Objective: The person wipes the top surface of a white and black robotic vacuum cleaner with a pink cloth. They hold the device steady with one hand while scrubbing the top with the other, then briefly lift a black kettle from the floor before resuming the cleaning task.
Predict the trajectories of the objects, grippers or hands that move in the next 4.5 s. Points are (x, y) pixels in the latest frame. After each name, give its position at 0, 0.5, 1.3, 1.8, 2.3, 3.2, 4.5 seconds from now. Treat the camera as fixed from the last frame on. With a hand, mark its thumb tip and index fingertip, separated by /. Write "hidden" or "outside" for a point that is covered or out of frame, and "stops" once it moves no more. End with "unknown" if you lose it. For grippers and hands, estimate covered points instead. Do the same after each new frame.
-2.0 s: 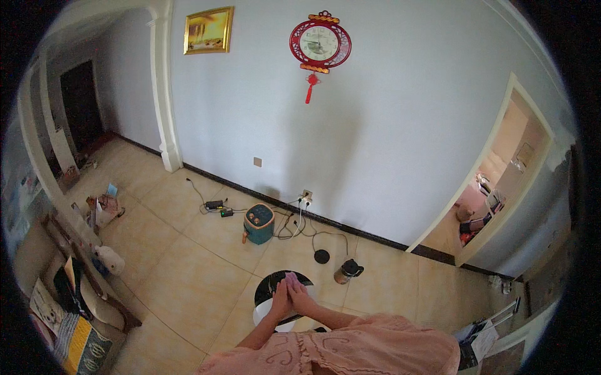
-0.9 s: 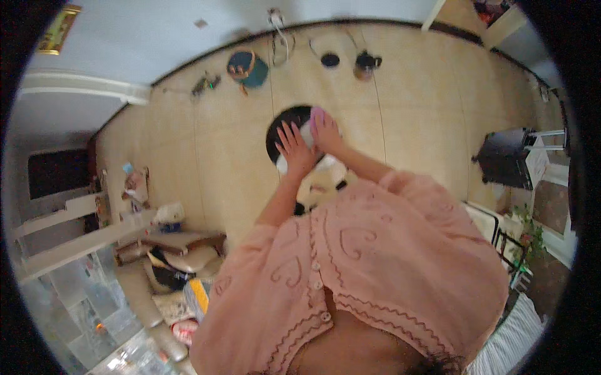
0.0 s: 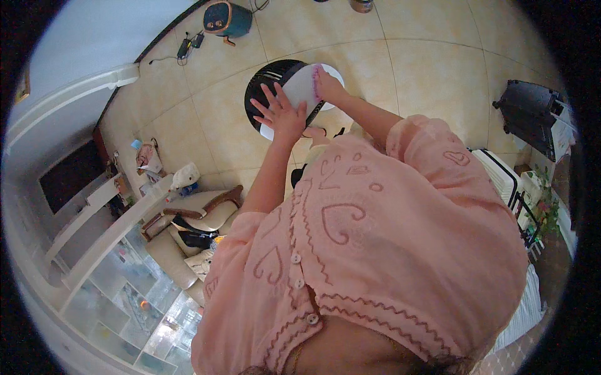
pink cloth: (317, 82) (307, 76) (289, 71) (283, 79) (294, 73) (296, 69) (294, 66)
left hand: (305, 103)/(275, 83) (307, 108)/(276, 85) (305, 108)/(270, 86) (299, 106)/(257, 92) (307, 108)/(260, 92) stops
right hand: (313, 95)/(315, 78) (303, 87)/(303, 70) (293, 86)/(282, 70) (300, 97)/(285, 85) (306, 85)/(291, 74) (304, 88)/(292, 71) (301, 87)/(289, 66)

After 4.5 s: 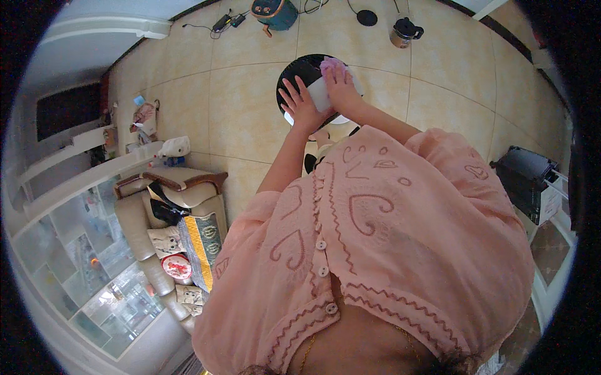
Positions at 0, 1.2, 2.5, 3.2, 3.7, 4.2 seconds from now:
pink cloth: (332, 68) (343, 69) (348, 72) (338, 77) (345, 70) (334, 75)
right hand: (329, 90)/(328, 66) (340, 87)/(342, 65) (348, 95)/(345, 72) (336, 89)/(333, 72) (347, 83)/(346, 65) (337, 94)/(330, 69)

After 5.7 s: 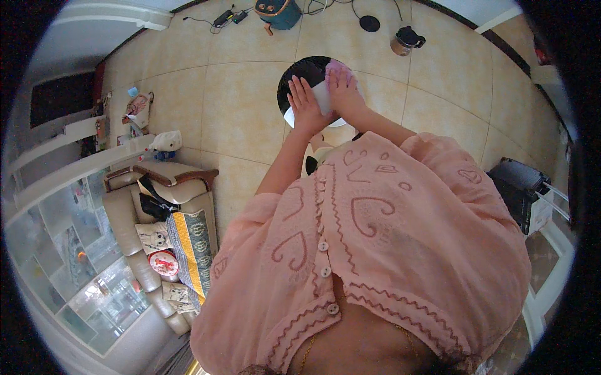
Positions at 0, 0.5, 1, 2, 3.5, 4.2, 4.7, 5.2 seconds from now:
pink cloth: (336, 72) (352, 85) (349, 82) (326, 76) (299, 73) stops
left hand: (338, 112)/(301, 79) (339, 112)/(299, 79) (337, 110)/(299, 77) (325, 91)/(321, 82) (324, 85)/(317, 67) (330, 94)/(317, 75) stops
right hand: (334, 90)/(332, 71) (350, 90)/(353, 74) (339, 100)/(346, 77) (339, 73)/(329, 71) (327, 103)/(335, 74) stops

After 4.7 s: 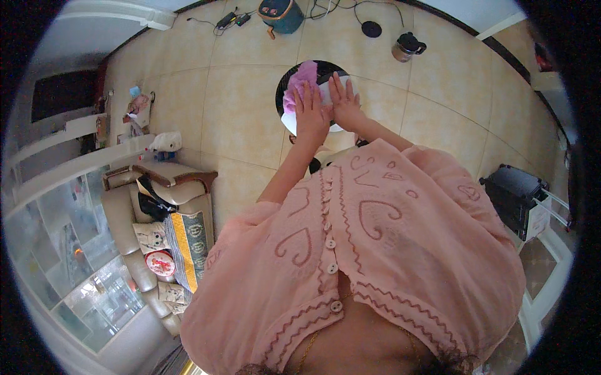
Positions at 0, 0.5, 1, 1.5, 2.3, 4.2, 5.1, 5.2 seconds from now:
pink cloth: (300, 82) (301, 83) (297, 83) (293, 103) (296, 70) (303, 74) (301, 86) (300, 90)
left hand: (329, 107)/(315, 87) (329, 103)/(315, 84) (324, 105)/(312, 86) (320, 125)/(305, 105) (289, 57)/(291, 70) (325, 90)/(322, 79) (330, 115)/(317, 95) (331, 120)/(316, 100)

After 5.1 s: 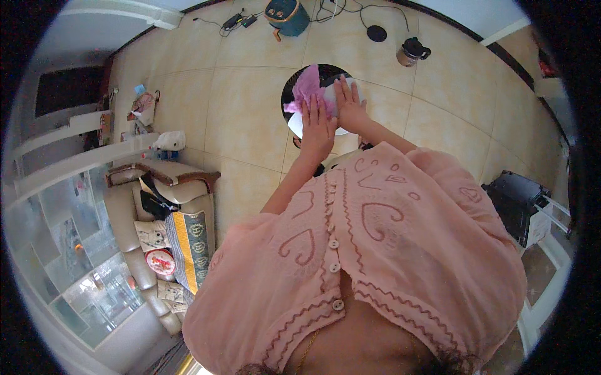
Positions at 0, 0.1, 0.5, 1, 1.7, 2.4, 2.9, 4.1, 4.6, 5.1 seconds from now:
pink cloth: (305, 90) (304, 94) (289, 83) (293, 97) (332, 85) (354, 77) (326, 83) (353, 86) (358, 88) (348, 82)
left hand: (334, 120)/(321, 100) (334, 125)/(320, 105) (315, 94)/(297, 78) (326, 116)/(306, 98) (319, 95)/(307, 81) (338, 117)/(318, 90) (327, 105)/(306, 85) (337, 108)/(319, 84) (337, 108)/(318, 83) (333, 108)/(314, 83)

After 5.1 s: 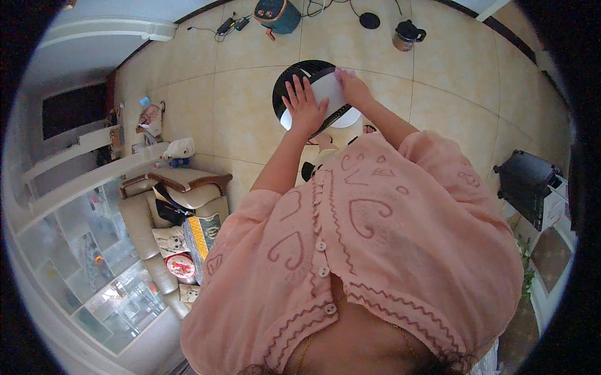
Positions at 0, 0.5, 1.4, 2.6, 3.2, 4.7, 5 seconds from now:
pink cloth: (339, 74) (341, 90) (347, 91) (344, 74) (349, 67) (311, 114) (312, 98)
right hand: (343, 83)/(338, 72) (342, 93)/(343, 89) (341, 98)/(342, 85) (347, 84)/(341, 73) (347, 66)/(346, 61) (336, 107)/(334, 71) (337, 107)/(333, 74)

